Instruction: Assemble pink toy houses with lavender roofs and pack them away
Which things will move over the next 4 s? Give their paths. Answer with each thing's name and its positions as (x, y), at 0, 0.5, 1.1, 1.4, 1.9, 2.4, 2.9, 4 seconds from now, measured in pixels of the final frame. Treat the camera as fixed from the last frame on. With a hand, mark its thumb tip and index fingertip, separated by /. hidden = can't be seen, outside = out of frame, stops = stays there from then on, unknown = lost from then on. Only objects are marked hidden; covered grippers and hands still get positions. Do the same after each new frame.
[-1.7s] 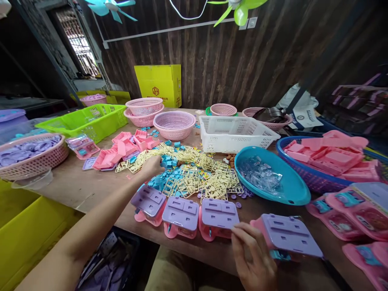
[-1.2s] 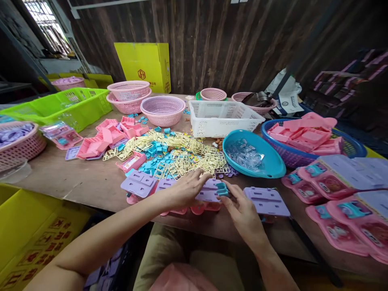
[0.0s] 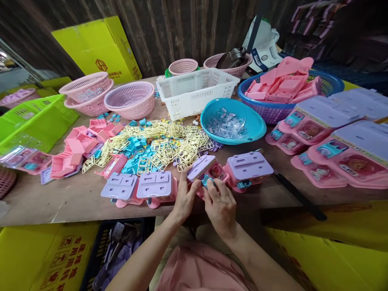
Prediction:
small blue plastic toy part: (207, 181) (201, 179) (201, 180) (199, 178) stops
left hand: (197, 179)/(193, 168) (193, 175)/(191, 165) (190, 171)/(191, 163) (187, 171)/(189, 163) stops
right hand: (207, 187)/(204, 180) (202, 187)/(204, 179) (199, 189)/(199, 182) (198, 185)/(198, 183) (198, 186)/(197, 184) (197, 184)/(198, 184) stops

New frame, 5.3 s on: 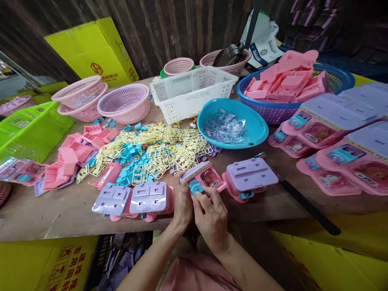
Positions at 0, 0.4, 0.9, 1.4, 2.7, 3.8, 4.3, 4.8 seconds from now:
pink toy house with lavender roof: (202, 178) (203, 190) (202, 196) (203, 196) (203, 195) (205, 185) (205, 180) (205, 180)
small blue plastic toy part: (196, 188) (198, 201) (198, 207) (202, 208) (203, 204) hidden hidden hidden
small blue plastic toy part: hidden hidden hidden hidden hidden hidden (127, 155) (173, 193)
left hand: (183, 180)/(187, 173) (184, 188)/(189, 176) (203, 218)/(187, 182) (204, 222)/(191, 184) (206, 218)/(190, 184) (122, 161)/(125, 156) (126, 162)/(131, 163) (158, 212)/(157, 183)
right hand: (196, 197)/(193, 196) (206, 194)/(209, 175) (203, 204)/(207, 185) (204, 207)/(208, 189) (202, 201)/(205, 186) unknown

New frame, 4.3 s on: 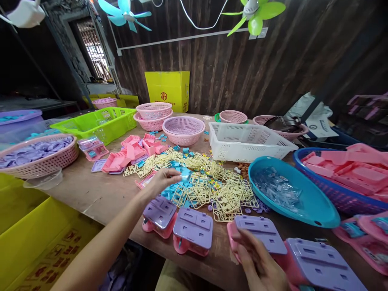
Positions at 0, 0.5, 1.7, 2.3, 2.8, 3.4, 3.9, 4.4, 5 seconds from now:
pink toy house with lavender roof: (193, 231) (196, 231) (205, 228) (208, 228) (209, 227) (211, 228) (210, 226) (210, 228) (208, 223)
small blue plastic toy part: (184, 174) (225, 235) (202, 237) (205, 239) (204, 237) (205, 240) (205, 239) (207, 242) (205, 235)
left hand: (183, 179)/(182, 181) (194, 245)/(201, 212) (192, 231)/(190, 218) (194, 229)/(195, 223) (192, 229)/(194, 222) (194, 231)/(193, 224) (192, 229)/(190, 221) (194, 232)/(193, 225) (191, 227)/(191, 222)

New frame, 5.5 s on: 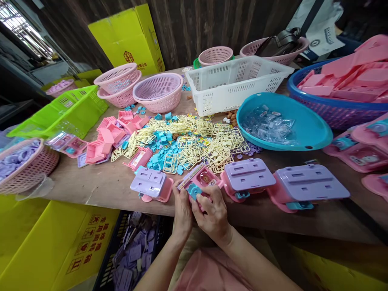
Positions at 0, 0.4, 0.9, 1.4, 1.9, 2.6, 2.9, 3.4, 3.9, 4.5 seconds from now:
pink toy house with lavender roof: (197, 180) (197, 181) (198, 181) (197, 196) (192, 200) (188, 202) (189, 204) (187, 199) stops
small blue plastic toy part: (195, 191) (194, 190) (194, 190) (194, 205) (193, 212) (196, 219) (197, 219) (193, 212) (194, 212) (191, 207)
left hand: (182, 188)/(185, 184) (183, 188)/(185, 185) (183, 189)/(185, 183) (197, 211)/(186, 188) (199, 221)/(195, 198) (201, 227)/(191, 195) (204, 233)/(189, 198) (201, 224)/(188, 192) (202, 223)/(187, 192) (198, 216)/(185, 191)
right hand: (195, 198)/(194, 200) (196, 197)/(195, 203) (195, 198)/(193, 205) (200, 202)/(203, 174) (201, 207)/(199, 190) (199, 206)/(201, 194) (202, 205)/(205, 195) (193, 206)/(199, 190) (194, 203)/(199, 189) (196, 204)/(197, 186)

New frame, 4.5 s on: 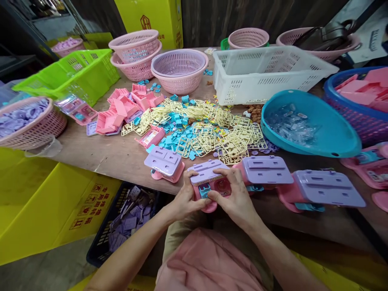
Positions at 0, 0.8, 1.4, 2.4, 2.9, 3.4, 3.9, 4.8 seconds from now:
pink toy house with lavender roof: (210, 181) (221, 175) stops
small blue plastic toy part: (204, 191) (214, 191) stops
small blue plastic toy part: hidden hidden (174, 118) (168, 158) (166, 168) (169, 162) (161, 168) (159, 165)
left hand: (211, 200)/(199, 175) (214, 201)/(208, 165) (171, 177)/(168, 157) (160, 165)/(157, 156) (155, 165)/(155, 157) (153, 166)/(155, 157) (154, 169)/(154, 158) (154, 167)/(156, 160)
right hand: (211, 188)/(213, 172) (224, 155)/(217, 139) (177, 127)/(176, 129) (171, 163)/(165, 151) (177, 166)/(164, 159) (168, 166)/(165, 154) (159, 174)/(160, 162) (160, 172)/(159, 169)

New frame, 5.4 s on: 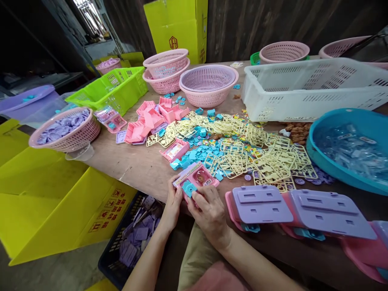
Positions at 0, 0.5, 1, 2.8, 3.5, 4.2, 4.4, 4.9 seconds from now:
pink toy house with lavender roof: (195, 179) (191, 190) (189, 193) (185, 197) (205, 200) (213, 196) stops
small blue plastic toy part: (189, 188) (187, 199) (188, 199) (193, 199) hidden hidden hidden (188, 204)
left hand: (181, 187)/(180, 177) (187, 203)/(180, 180) (191, 205)/(182, 184) (198, 211)/(184, 183) (206, 214)/(205, 175) (218, 208)/(217, 172) (237, 203)/(245, 173) (245, 178)/(244, 179)
right hand: (191, 195)/(187, 196) (187, 191)/(190, 172) (186, 198)/(190, 185) (193, 194)/(190, 185) (259, 215)/(237, 186) (256, 217)/(247, 188) (310, 211)/(299, 190) outside

